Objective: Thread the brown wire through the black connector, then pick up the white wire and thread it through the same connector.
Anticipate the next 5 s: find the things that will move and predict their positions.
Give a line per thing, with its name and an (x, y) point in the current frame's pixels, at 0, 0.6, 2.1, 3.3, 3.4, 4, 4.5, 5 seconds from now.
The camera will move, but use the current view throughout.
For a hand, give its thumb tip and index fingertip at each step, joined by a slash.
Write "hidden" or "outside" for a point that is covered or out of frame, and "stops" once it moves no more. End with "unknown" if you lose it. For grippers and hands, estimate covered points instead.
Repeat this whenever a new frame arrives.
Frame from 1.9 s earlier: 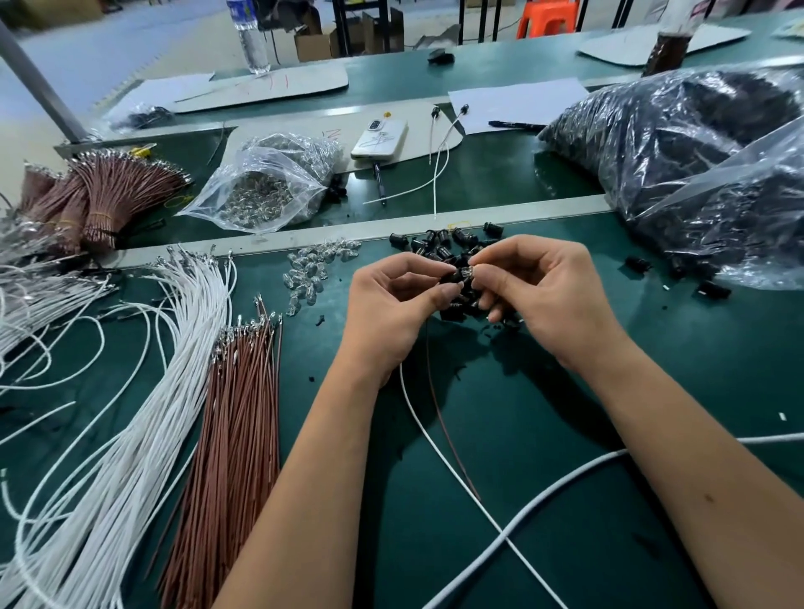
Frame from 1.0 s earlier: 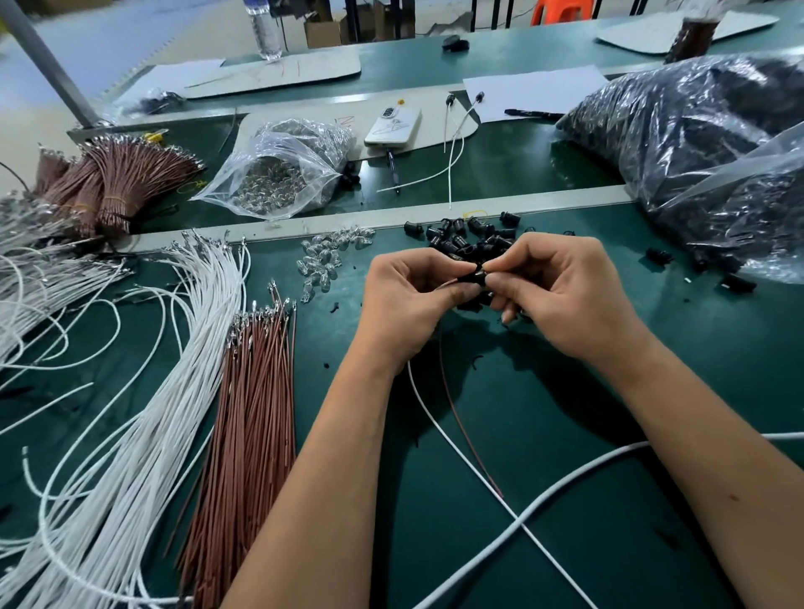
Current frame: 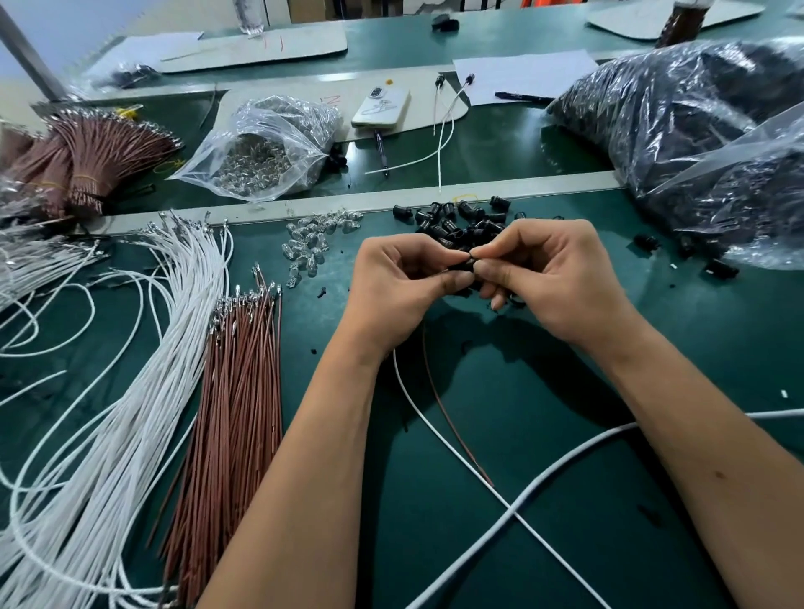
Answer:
black connector: (466, 265) (466, 261) (486, 259) (468, 233) (465, 230) (459, 219) (465, 229) (463, 231)
thin white wire: (475, 470) (472, 473) (471, 474) (489, 431) (488, 433) (490, 425) (494, 428) (497, 428)
brown wire: (435, 389) (435, 389) (458, 385) (521, 332) (520, 330) (510, 325) (527, 341) (526, 355)
left hand: (466, 282)/(460, 260) (464, 281)/(459, 263) (480, 271)/(474, 264) (470, 261)/(466, 231) (473, 257)/(463, 227) (456, 236)/(454, 228) (464, 243)/(461, 240) (464, 238)/(456, 242)
right hand: (473, 267)/(474, 260) (474, 252)/(485, 261) (489, 226)/(526, 276) (491, 228)/(486, 222) (486, 233)/(481, 224) (473, 252)/(475, 262) (474, 258)/(476, 267) (488, 242)/(466, 251)

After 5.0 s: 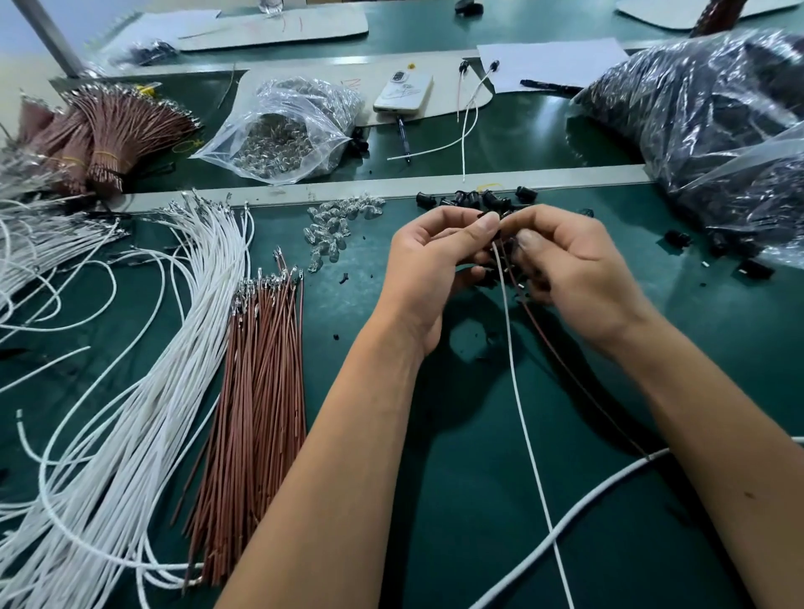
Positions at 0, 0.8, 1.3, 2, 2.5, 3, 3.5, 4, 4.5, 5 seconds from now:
black connector: (494, 220) (499, 213) (508, 215) (500, 217) (503, 216) (510, 217) (504, 219) (502, 210) (517, 211) (521, 216)
thin white wire: (523, 421) (528, 404) (525, 406) (558, 399) (550, 407) (551, 407) (552, 409) (541, 407) (547, 417) (553, 422)
left hand: (495, 227)/(488, 231) (498, 222)/(495, 222) (507, 222)/(503, 225) (492, 220)/(492, 217) (498, 220)/(497, 221) (503, 220)/(503, 226) (499, 222)/(496, 230) (512, 231)/(502, 210) (526, 244)/(513, 203) (531, 247)/(523, 200)
right hand: (519, 232)/(496, 241) (514, 235)/(508, 253) (517, 236)/(516, 256) (511, 232)/(512, 251) (508, 233)/(503, 256) (508, 230)/(515, 268) (511, 236)/(509, 257) (508, 231)/(500, 231) (523, 221)/(521, 211) (531, 214)/(527, 209)

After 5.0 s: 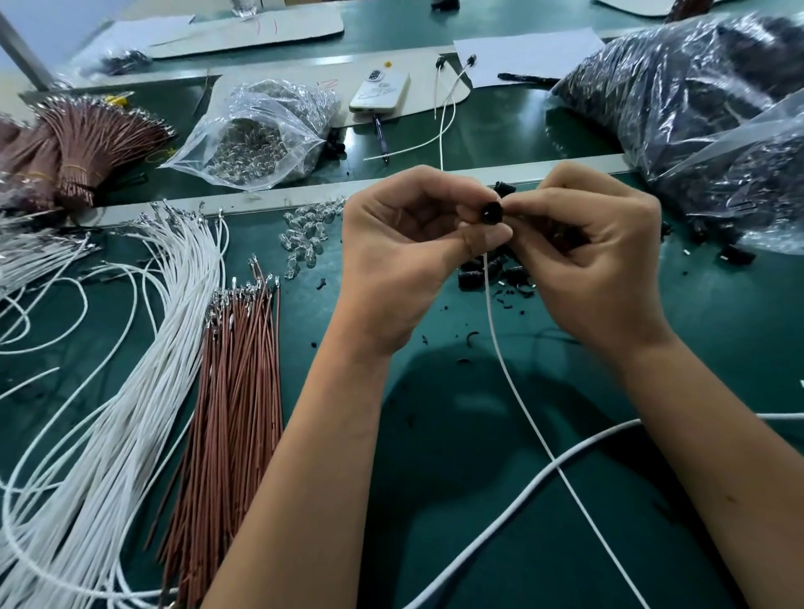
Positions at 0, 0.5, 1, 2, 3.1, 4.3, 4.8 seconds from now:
black connector: (491, 213) (483, 220) (482, 221) (472, 238) (427, 207) (415, 222) (469, 240)
thin white wire: (531, 424) (530, 426) (525, 442) (537, 444) (534, 445) (534, 456) (538, 458)
brown wire: hidden hidden (516, 293) hidden (419, 359) (399, 364) hidden
left hand: (503, 245)/(490, 197) (497, 253)/(481, 206) (482, 244)/(469, 220) (464, 258)/(444, 239) (435, 223)/(429, 223) (442, 241)/(428, 224) (465, 249)/(464, 238)
right hand: (502, 210)/(498, 206) (498, 222)/(480, 218) (467, 237)/(471, 218) (468, 235)/(473, 218) (512, 254)/(494, 256) (480, 223)/(483, 235) (491, 233)/(486, 224)

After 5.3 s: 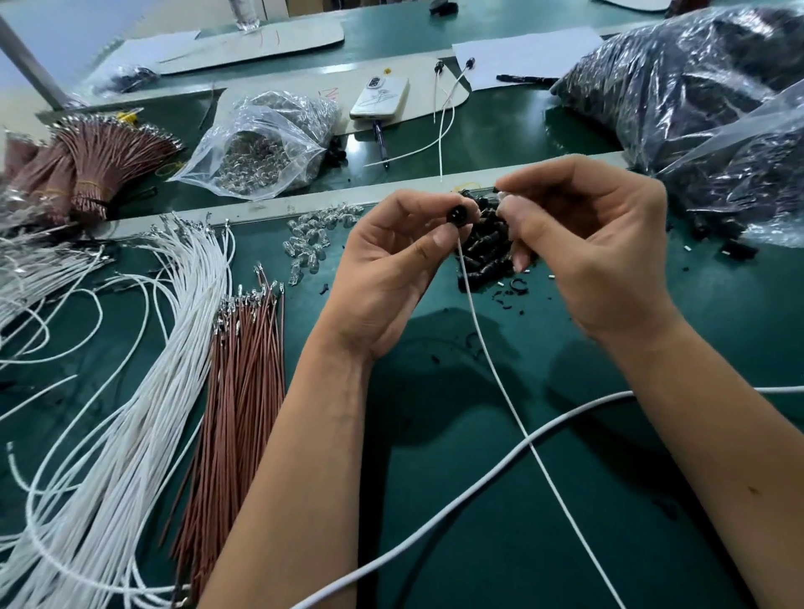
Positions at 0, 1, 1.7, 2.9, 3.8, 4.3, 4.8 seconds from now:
black connector: (459, 216) (474, 227) (492, 225) (501, 222) (478, 229) (459, 219) (470, 232)
thin white wire: (520, 424) (518, 437) (528, 450) (524, 448) (521, 440) (518, 445) (521, 455)
brown wire: hidden hidden (433, 359) (476, 357) (467, 346) (467, 352) (419, 366)
left hand: (457, 242)/(462, 216) (474, 244)/(457, 236) (478, 246)/(480, 252) (486, 246)/(486, 255) (479, 246)/(455, 219) (477, 249)/(453, 214) (465, 244)/(469, 239)
right hand: (502, 200)/(501, 188) (486, 211)/(488, 237) (493, 202)/(509, 241) (502, 199)/(504, 239) (465, 230)/(476, 206) (538, 254)/(508, 232) (508, 214)/(505, 207)

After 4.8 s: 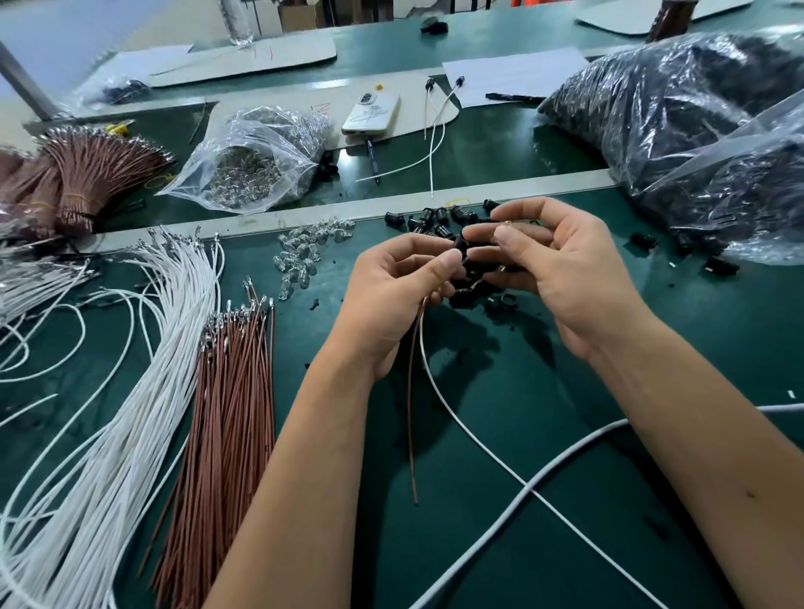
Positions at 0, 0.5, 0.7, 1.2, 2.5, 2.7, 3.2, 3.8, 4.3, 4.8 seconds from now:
black connector: (460, 249) (468, 256) (464, 260) (460, 263) (470, 273) (469, 278) (454, 255) (443, 244) (443, 251) (444, 260)
thin white wire: (513, 473) (511, 467) (509, 467) (509, 469) (519, 477) (519, 476) (512, 466) (509, 443) (511, 442) (527, 449)
brown wire: (410, 383) (380, 395) (379, 399) (374, 400) hidden hidden (391, 362) (408, 341) (404, 345) (399, 372)
left hand: (455, 260)/(459, 256) (453, 266)/(462, 254) (451, 268)/(462, 257) (448, 268)/(459, 264) (458, 276)/(464, 265) (458, 283)/(463, 268) (452, 278)/(453, 249) (446, 265)/(443, 234) (450, 270)/(446, 238) (451, 277)/(447, 251)
right hand: (498, 231)/(495, 224) (480, 242)/(477, 234) (474, 249)/(468, 241) (474, 258)/(470, 252) (478, 272)/(475, 267) (477, 277)/(474, 270) (486, 241)/(483, 232) (481, 232)/(474, 225) (470, 243)/(471, 242) (467, 259)/(470, 256)

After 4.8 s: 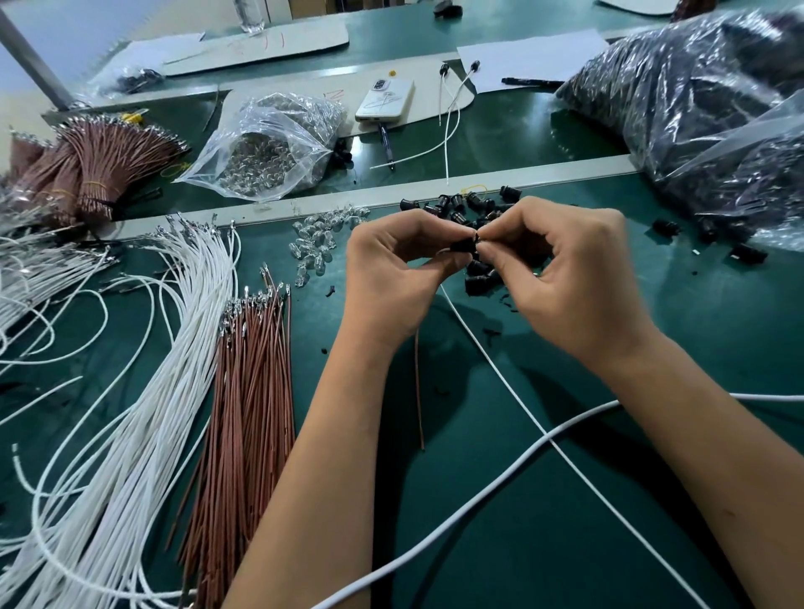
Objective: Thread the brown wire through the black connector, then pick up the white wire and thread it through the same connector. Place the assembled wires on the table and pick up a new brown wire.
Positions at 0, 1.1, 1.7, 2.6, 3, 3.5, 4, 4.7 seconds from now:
black connector: (465, 245) (484, 243) (489, 237) (453, 21) (439, 56) stops
thin white wire: (546, 436) (551, 447) (547, 448) (453, 137) (443, 119) (443, 149) stops
brown wire: (417, 358) (424, 379) (425, 377) (466, 86) (451, 100) stops
left hand: (469, 263)/(466, 238) (480, 265)/(475, 241) (493, 259)/(485, 237) (453, 141)/(463, 141) (442, 123)/(432, 123) (419, 209)/(423, 209) (287, 203)/(319, 209) (147, 198)/(164, 211)
right hand: (486, 245)/(489, 242) (503, 232)/(498, 241) (506, 219)/(503, 232) (467, 54)/(451, 38) (452, 51)/(458, 51) (465, 166)/(465, 171) (373, 294)/(380, 295) (271, 306)/(276, 321)

